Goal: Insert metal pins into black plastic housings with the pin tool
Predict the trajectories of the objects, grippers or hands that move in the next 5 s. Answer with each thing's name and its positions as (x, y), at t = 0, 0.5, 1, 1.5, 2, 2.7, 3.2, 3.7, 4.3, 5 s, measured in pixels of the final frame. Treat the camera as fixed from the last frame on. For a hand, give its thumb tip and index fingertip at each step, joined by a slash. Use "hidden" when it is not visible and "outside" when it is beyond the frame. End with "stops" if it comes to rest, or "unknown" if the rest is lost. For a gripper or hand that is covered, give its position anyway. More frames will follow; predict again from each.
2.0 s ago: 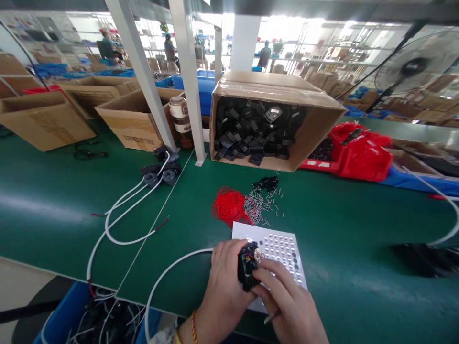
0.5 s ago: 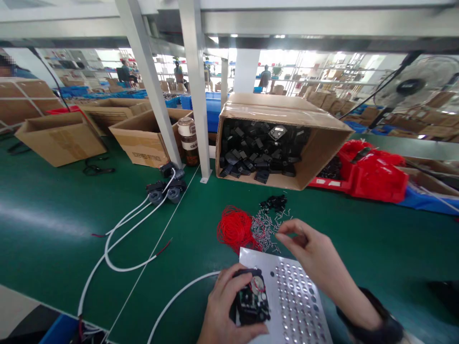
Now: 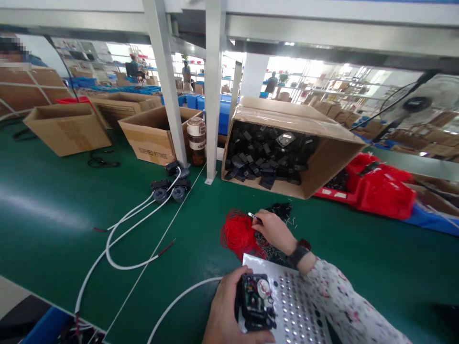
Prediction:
black pump housing with white cable: (257, 300) (259, 304) (262, 309) (279, 302) (279, 308) (276, 308) (276, 307) (276, 307) (277, 318) (277, 314)
metal tweezers: (253, 217) (341, 250) (351, 248) (351, 237) (338, 256) (312, 291) (321, 323) (328, 308) (292, 273) (286, 271)
thin red rubber gasket ring: hidden (306, 230) (322, 257) hidden hidden (277, 312) (278, 334) (281, 307) (276, 305) (275, 304)
left hand: outside/(246, 271) (263, 342)/(247, 273) outside/(252, 278) (289, 340)/(267, 268) (298, 336)/(281, 286) outside/(278, 286) outside/(279, 287) outside/(278, 285) outside/(278, 293) outside/(269, 297)
right hand: (256, 227)/(256, 231) (317, 229)/(316, 236) (340, 255)/(341, 252) (342, 241)/(349, 248) unknown

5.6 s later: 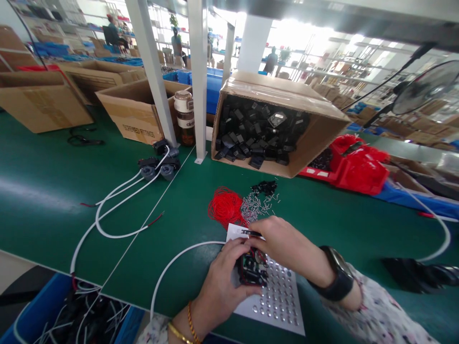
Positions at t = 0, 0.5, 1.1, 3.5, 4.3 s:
black pump housing with white cable: (252, 269) (252, 267) (248, 256) (245, 254) (259, 270)
metal tweezers: (252, 233) (271, 252) (277, 269) (294, 170) hidden
left hand: (265, 296)/(249, 248) (259, 287)/(244, 245) (240, 257)/(243, 235) (244, 269)/(236, 231) (263, 285)/(255, 248)
right hand: (250, 238)/(254, 245) (261, 252)/(261, 266) (263, 262)/(250, 253) (280, 172)/(283, 176) (274, 271)/(271, 269)

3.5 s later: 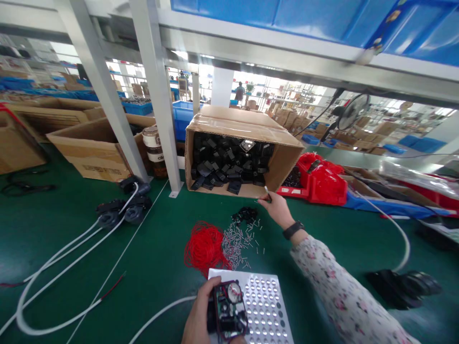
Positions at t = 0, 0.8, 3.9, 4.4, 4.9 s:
black pump housing with white cable: (229, 310) (244, 335) hidden hidden (223, 328)
left hand: (228, 335)/(217, 278) outside/(237, 302) unknown
right hand: (256, 197)/(260, 201) (260, 334)/(256, 331) unknown

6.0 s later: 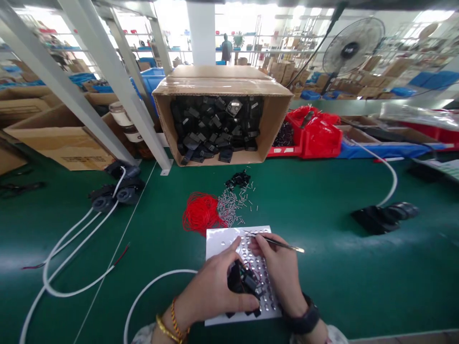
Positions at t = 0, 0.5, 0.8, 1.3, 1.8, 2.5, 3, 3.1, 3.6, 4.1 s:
black pump housing with white cable: (245, 284) (245, 285) (245, 283) (236, 271) (222, 260) stops
metal tweezers: (276, 243) (275, 241) (276, 241) (276, 242) (263, 259) (262, 257) (263, 257) (263, 257) (263, 255) (266, 253)
small round silver sticker: hidden hidden hidden (238, 246) (227, 270) (220, 264) (220, 263) (220, 263) (222, 259) (220, 257)
left hand: (259, 309)/(246, 247) (259, 307)/(243, 241) (259, 307)/(246, 245) (244, 287)/(238, 253) (233, 282)/(218, 241) (234, 283)/(219, 240) unknown
right hand: (255, 234)/(257, 237) (254, 235)/(256, 240) (256, 234)/(255, 239) (257, 237)/(259, 240) (259, 254)/(258, 259) (248, 254)/(249, 254) (248, 256)/(249, 256) (248, 254)/(249, 255) (248, 254)/(248, 254) (245, 252)/(246, 253)

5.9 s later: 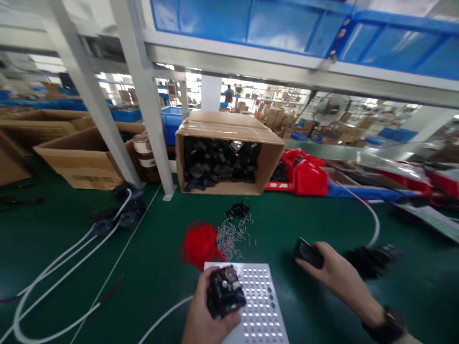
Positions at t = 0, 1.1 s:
black pump housing with white cable: (226, 291) (232, 299)
black plastic housing cover: (309, 253) (241, 299)
left hand: (237, 313)/(219, 271) (241, 327)/(226, 277)
right hand: (302, 264)/(310, 256) (244, 308)/(237, 289)

